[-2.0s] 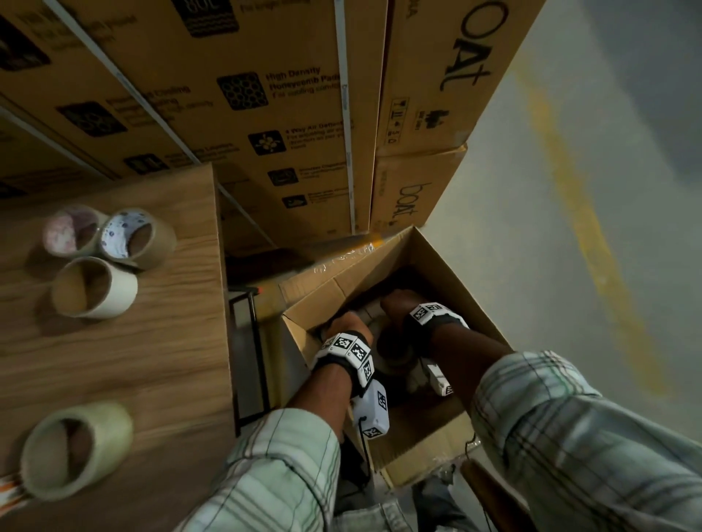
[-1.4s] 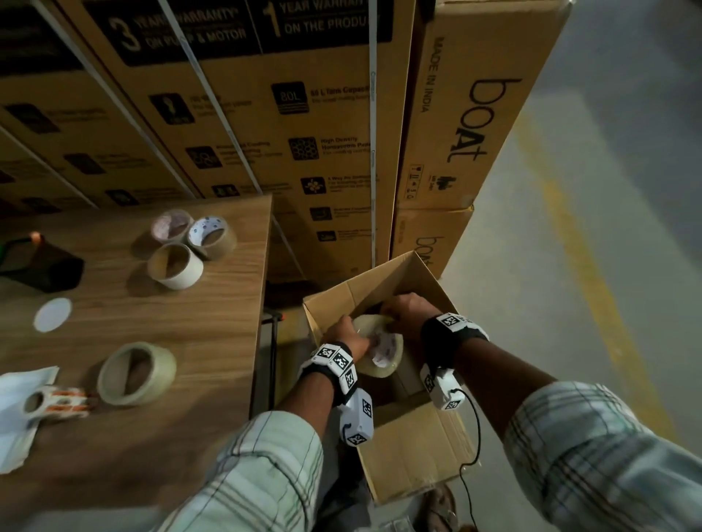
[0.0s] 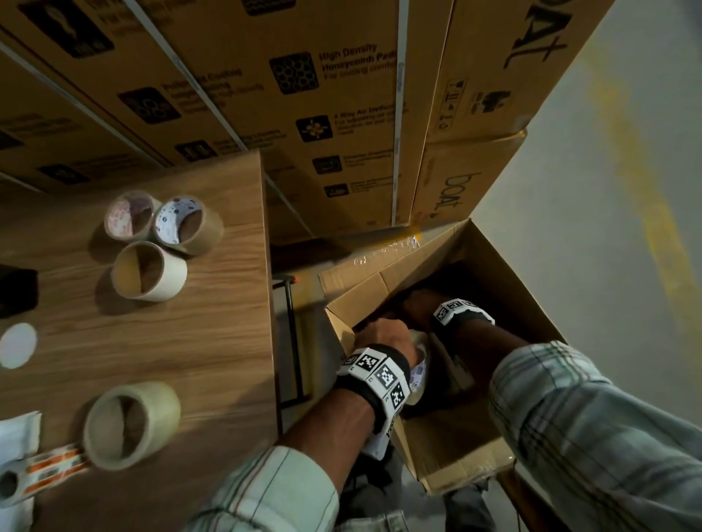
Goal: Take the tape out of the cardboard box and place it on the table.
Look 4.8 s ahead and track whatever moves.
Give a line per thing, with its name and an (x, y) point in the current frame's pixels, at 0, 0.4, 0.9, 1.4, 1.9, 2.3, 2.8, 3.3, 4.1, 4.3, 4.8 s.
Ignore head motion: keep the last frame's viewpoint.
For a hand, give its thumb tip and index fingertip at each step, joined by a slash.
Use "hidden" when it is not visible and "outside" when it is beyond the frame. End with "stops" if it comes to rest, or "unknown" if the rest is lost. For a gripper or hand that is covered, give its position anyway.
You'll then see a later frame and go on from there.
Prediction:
thick clear tape roll with printed core: (417, 369) (414, 366) (424, 409) (300, 494) outside outside outside (98, 515) (85, 531) stops
clear tape roll: hidden hidden (473, 346) (377, 399) (196, 485) outside (189, 504) (189, 482) (195, 481) stops
left hand: (420, 348)/(393, 339) (417, 349)/(388, 337) (453, 411)/(390, 383) (282, 529)/(234, 483) outside outside outside outside/(120, 531) outside outside outside
right hand: (387, 316)/(390, 313) (437, 315)/(435, 310) (493, 349)/(487, 343) (393, 402)/(390, 395) (153, 514)/(190, 494) outside outside/(169, 526) outside/(184, 509) outside outside outside

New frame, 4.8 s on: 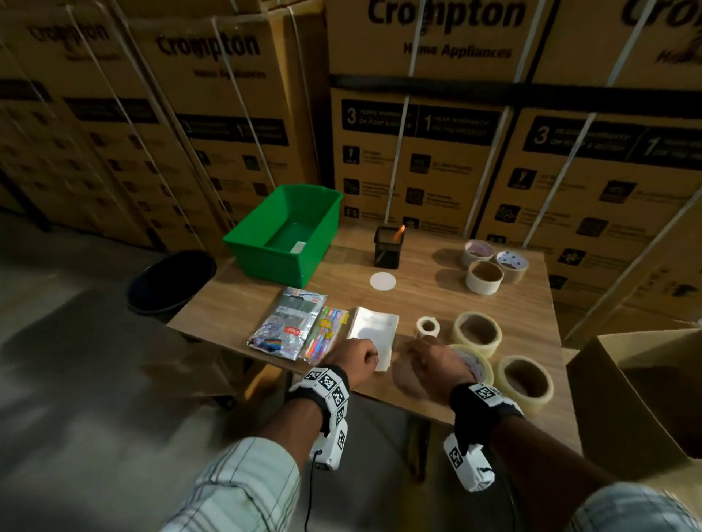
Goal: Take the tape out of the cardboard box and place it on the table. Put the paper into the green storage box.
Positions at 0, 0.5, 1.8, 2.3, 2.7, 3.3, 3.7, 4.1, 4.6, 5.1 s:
stack of white paper: (373, 333) (373, 338) (376, 299) (374, 275) (373, 257) (337, 227) (303, 206) (295, 220) (301, 239) (300, 241)
left hand: (372, 356)/(374, 358) (365, 329)/(367, 325) (362, 300)/(354, 307) (358, 276)/(357, 274) (361, 261)/(358, 254) (320, 229)/(315, 235) (281, 208)/(279, 213) (273, 210)/(274, 215) (280, 235)/(282, 238) (284, 240)/(283, 240)
right hand: (413, 357)/(407, 348) (387, 335)/(386, 332) (390, 303)/(393, 296) (366, 309)/(401, 258) (368, 281)/(395, 248) (353, 240)/(351, 237) (313, 215)/(314, 218) (302, 217)/(309, 220) (307, 227)/(313, 230) (303, 235)/(310, 237)

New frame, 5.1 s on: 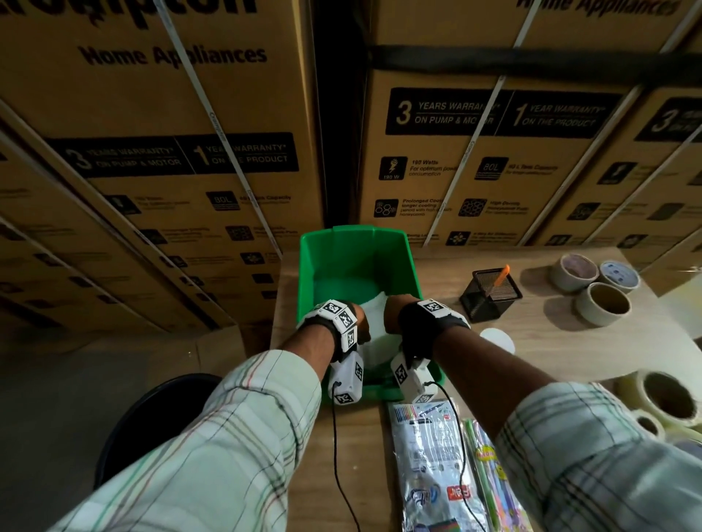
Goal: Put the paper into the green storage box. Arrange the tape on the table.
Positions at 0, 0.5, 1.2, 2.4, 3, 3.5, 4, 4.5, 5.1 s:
white tape roll: (602, 304) (602, 304) (602, 304) (602, 304) (604, 305) (598, 299) (600, 298) (576, 334) (551, 440)
brown tape roll with blue-printed core: (618, 276) (618, 276) (618, 276) (618, 276) (617, 277) (609, 278) (612, 293) (613, 299) (563, 384)
left hand: (372, 344)/(357, 337) (374, 307)/(377, 320) (517, 412)/(520, 423) (661, 338)/(663, 349) (615, 303)/(614, 298) (617, 304)/(616, 301) (618, 303)/(617, 302) (595, 335)/(598, 341) (570, 460)/(560, 446)
right hand: (392, 324)/(392, 317) (406, 302)/(402, 312) (570, 427)/(560, 428) outside/(697, 354) (645, 296)/(629, 282) (644, 298)/(624, 275) (639, 300)/(626, 299) (656, 304)/(640, 290) (607, 409)/(603, 392)

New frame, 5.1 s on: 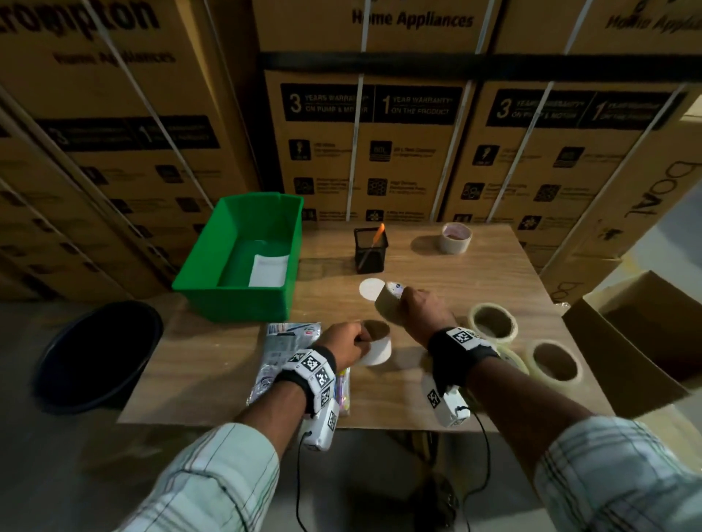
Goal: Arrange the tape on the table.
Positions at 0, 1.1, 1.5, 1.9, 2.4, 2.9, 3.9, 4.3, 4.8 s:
white tape roll: (374, 342) (374, 362) stops
brown tape roll with blue-printed core: (392, 302) (403, 331) stops
tape roll with pink-printed core: (455, 238) (455, 238) (455, 238) (455, 238) (455, 237) (431, 264) (364, 317) stops
left hand: (368, 344)/(368, 339) (369, 363)/(373, 367) (382, 328)/(385, 331) (426, 277)/(430, 284) (433, 264)/(429, 272) (402, 280)/(400, 287) (349, 332)/(345, 340) (371, 326)/(363, 333) (458, 324)/(455, 328)
right hand: (402, 308)/(407, 300) (401, 346)/(401, 340) (419, 311)/(415, 300) (467, 254)/(463, 258) (471, 247)/(454, 232) (445, 260)/(432, 255) (375, 319)/(371, 318) (391, 310)/(392, 317) (499, 318)/(493, 311)

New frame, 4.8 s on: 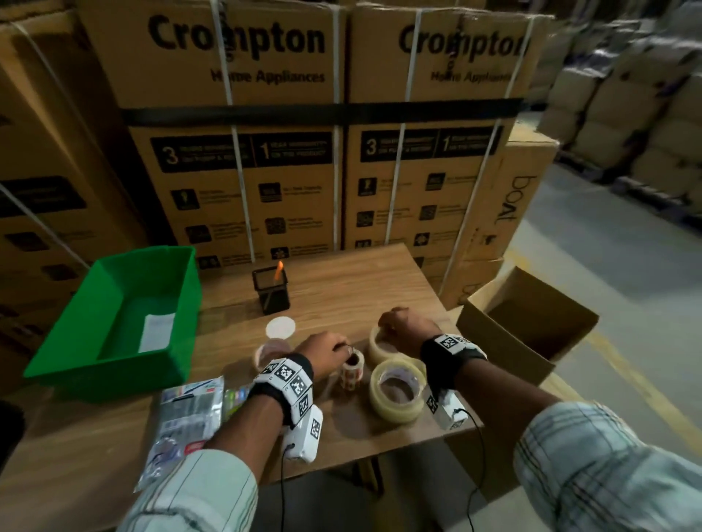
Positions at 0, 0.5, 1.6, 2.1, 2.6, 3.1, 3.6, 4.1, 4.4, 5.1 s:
clear tape roll: (444, 367) (444, 367) (444, 367) (436, 346) (417, 314) (390, 271) (389, 270) (387, 267) stops
clear tape roll: (384, 341) (393, 339) (385, 331) (387, 322) (370, 294) (347, 275) (346, 276) (350, 269) stops
left hand: (348, 348)/(349, 352) (413, 337)/(410, 340) (402, 336)/(403, 322) (408, 328)/(409, 312) (385, 291)/(379, 286) (360, 271)/(355, 268) (356, 279)/(355, 275) (364, 267)/(367, 265) (394, 271)/(396, 276) (392, 381)/(393, 382)
right hand: (385, 335)/(381, 329) (440, 327)/(433, 323) (438, 345)/(432, 338) (446, 361)/(440, 354) (424, 300)/(425, 300) (392, 273)/(387, 263) (392, 271)/(385, 263) (393, 264)/(387, 257) (410, 275)/(407, 277) (434, 395)/(423, 388)

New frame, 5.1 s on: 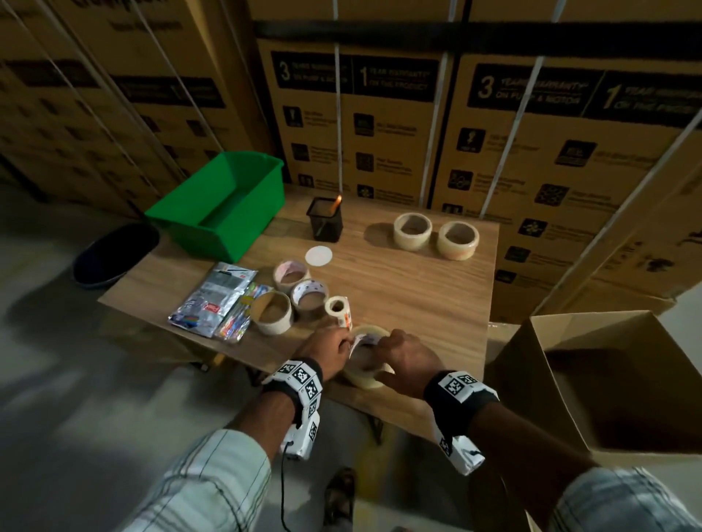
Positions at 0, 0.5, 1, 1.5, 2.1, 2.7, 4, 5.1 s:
thick clear tape roll with printed core: (367, 355) (375, 355) (432, 291) (427, 265) (431, 273) (431, 262) stops
small orange-and-white tape roll: (338, 312) (338, 312) hidden hidden hidden hidden (337, 313) (415, 298)
left hand: (348, 342)/(353, 344) (348, 336)/(355, 336) (401, 272)/(402, 271) (406, 244)/(407, 245) (420, 251)/(424, 232) (421, 237)/(420, 238) (315, 288)/(317, 294) (374, 269)/(375, 276)
right hand: (379, 378)/(376, 366) (385, 391)/(376, 363) (425, 309)/(433, 290) (416, 268)/(421, 252) (423, 265)/(448, 231) (445, 263)/(444, 247) (341, 319)/(343, 291) (405, 294)/(409, 275)

